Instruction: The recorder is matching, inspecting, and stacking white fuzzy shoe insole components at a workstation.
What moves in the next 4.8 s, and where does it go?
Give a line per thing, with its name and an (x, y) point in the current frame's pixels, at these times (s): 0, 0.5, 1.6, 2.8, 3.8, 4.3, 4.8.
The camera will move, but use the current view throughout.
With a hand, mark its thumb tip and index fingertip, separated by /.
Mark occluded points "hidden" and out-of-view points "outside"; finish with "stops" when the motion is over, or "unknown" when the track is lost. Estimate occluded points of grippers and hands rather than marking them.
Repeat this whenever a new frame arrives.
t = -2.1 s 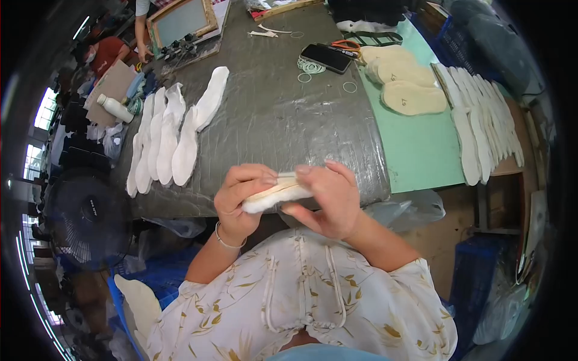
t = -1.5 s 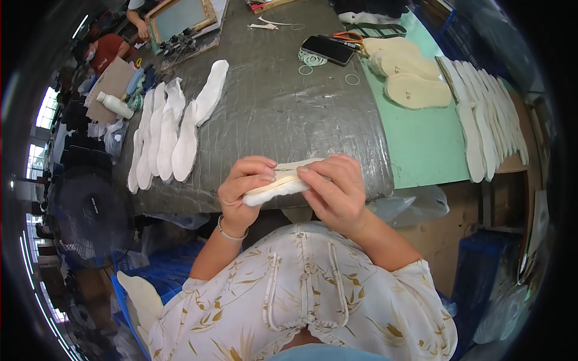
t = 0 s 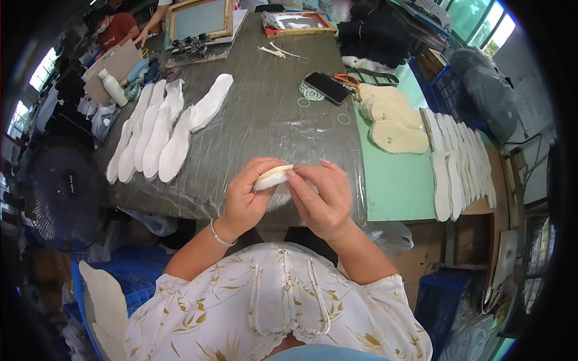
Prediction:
white fuzzy insole with beige backing: (276, 180) (276, 175) (278, 175) (268, 161) (281, 169) (285, 174) (278, 178)
left hand: (273, 183)/(282, 167) (268, 177)/(278, 157) (268, 169)/(274, 142) (243, 150)/(243, 141) (227, 154)/(234, 150) (229, 156)/(240, 166) (239, 166)/(245, 171)
right hand: (291, 187)/(289, 173) (291, 175)/(293, 166) (291, 168)/(290, 157) (275, 179)/(285, 151) (337, 165)/(320, 163) (347, 166)/(332, 170) (292, 185)/(294, 174)

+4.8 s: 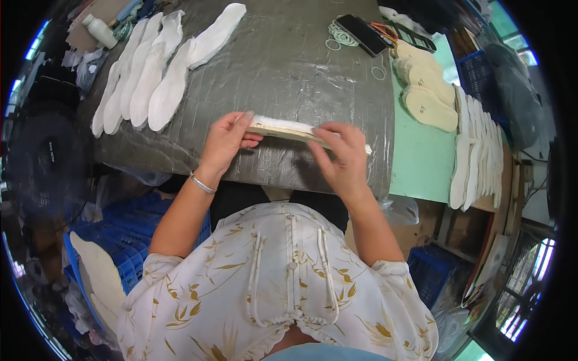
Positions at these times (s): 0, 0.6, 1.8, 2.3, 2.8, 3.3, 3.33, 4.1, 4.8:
white fuzzy insole with beige backing: (298, 133) (297, 136) (301, 127) (310, 127) stops
left hand: (249, 113)/(256, 118) (256, 118)/(260, 121) (279, 136)/(275, 106) (289, 131)/(300, 119) (299, 132)/(303, 124) (295, 133)/(301, 125) (295, 133)/(301, 125) (312, 142)/(321, 133) (319, 141)/(323, 135)
right hand: (316, 145)/(321, 132) (267, 134)/(268, 126) (300, 138)/(303, 123) (315, 138)/(317, 129) (313, 138)/(315, 131) (320, 143)/(323, 134) (320, 143)/(323, 135) (331, 148)/(335, 139) (331, 145)/(335, 140)

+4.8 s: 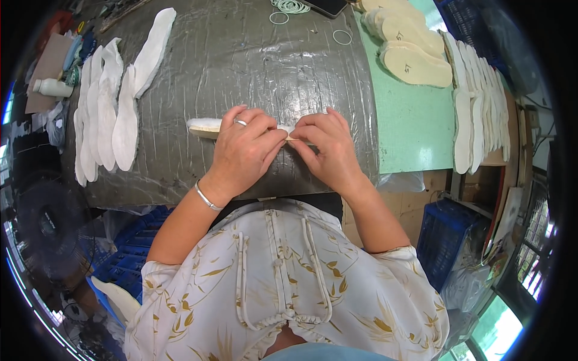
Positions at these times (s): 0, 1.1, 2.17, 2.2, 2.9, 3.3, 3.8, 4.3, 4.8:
white fuzzy insole with beige backing: (267, 133) (275, 132) (278, 133) (278, 133) (280, 132) (277, 130) (300, 139) (300, 139) (325, 130)
left hand: (278, 143)/(281, 137) (291, 142)/(293, 136) (309, 145)/(317, 134) (308, 145)/(317, 135) (306, 143)/(314, 135) (305, 142)/(312, 131) (288, 127)/(289, 118) (290, 126)/(291, 115) (321, 163)/(332, 137)
right hand: (295, 143)/(298, 136) (321, 145)/(324, 134) (327, 146)/(332, 139) (328, 147)/(334, 140) (341, 148)/(349, 136) (331, 147)/(341, 125) (325, 154)/(332, 121) (332, 150)/(339, 116) (367, 127)/(355, 118)

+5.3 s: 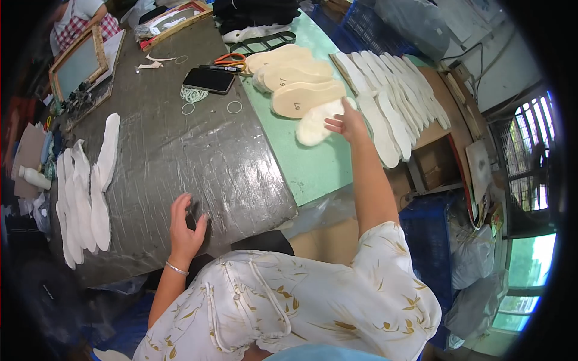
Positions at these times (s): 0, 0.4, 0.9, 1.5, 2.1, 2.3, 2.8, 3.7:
white fuzzy insole with beige backing: (324, 120) (324, 122) (328, 122) (231, 180) (223, 186) (223, 187) (216, 186) (215, 191)
left hand: (202, 218)/(189, 197) (194, 225)/(184, 208) (196, 218)/(187, 197) (232, 172)/(224, 137) (224, 168)/(222, 142) (226, 168)/(228, 149) (196, 158)/(218, 150) (199, 157)/(215, 148)
right hand: (346, 101)/(342, 108) (325, 130)/(342, 133) (331, 135)/(334, 130) (237, 196)/(221, 177) (231, 200)/(216, 182) (232, 202)/(217, 183) (234, 188)/(228, 169) (219, 173)/(217, 171)

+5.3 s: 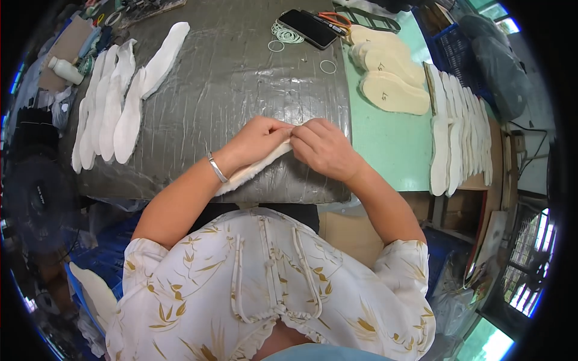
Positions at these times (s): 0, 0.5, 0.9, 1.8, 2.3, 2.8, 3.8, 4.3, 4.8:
white fuzzy insole with beige backing: (269, 157) (271, 160) (269, 164) (266, 165) (270, 160) (269, 156) (271, 169) (273, 170) (269, 182)
left hand: (289, 130)/(294, 133) (291, 139)/(289, 142) (291, 142)/(288, 147) (289, 140)/(285, 150) (274, 145)/(260, 154) (275, 144)/(263, 151) (274, 169)/(276, 160) (262, 169)/(277, 160) (277, 178)/(280, 170)
right hand: (302, 152)/(296, 140) (299, 159)/(300, 151) (290, 159)/(298, 153) (292, 164)/(295, 161) (296, 167)/(298, 164) (299, 164)/(305, 150) (291, 171)/(287, 164) (299, 171)/(297, 165) (291, 179)/(291, 175)

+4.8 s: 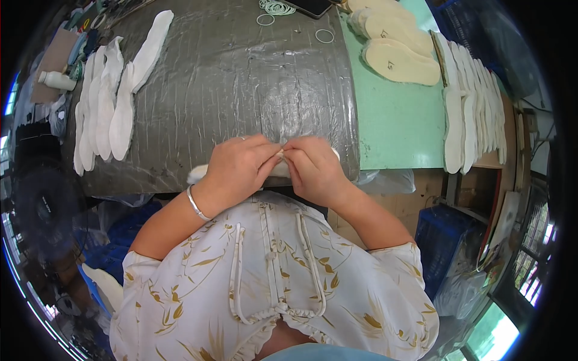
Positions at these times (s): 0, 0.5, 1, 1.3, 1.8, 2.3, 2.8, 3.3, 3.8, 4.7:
white fuzzy insole with beige backing: (266, 164) (261, 155) (262, 156) (261, 157) (254, 156) (254, 157) (253, 154) (250, 154) (250, 155) (270, 163)
left hand: (274, 159)/(277, 150) (263, 153)/(269, 145) (268, 158)/(271, 150) (267, 160)/(274, 152) (277, 160)/(280, 151) (279, 158)/(282, 150) (282, 155)/(284, 146) (281, 158)/(285, 147) (280, 158)/(285, 152) (262, 152)/(260, 150)
right hand: (291, 160)/(289, 155) (300, 159)/(301, 149) (297, 159)/(300, 154) (298, 155)/(300, 154) (302, 165)/(305, 139) (300, 164)/(299, 157) (308, 160)/(310, 153) (307, 159)/(308, 155) (306, 158)/(305, 141) (311, 161)/(308, 151)

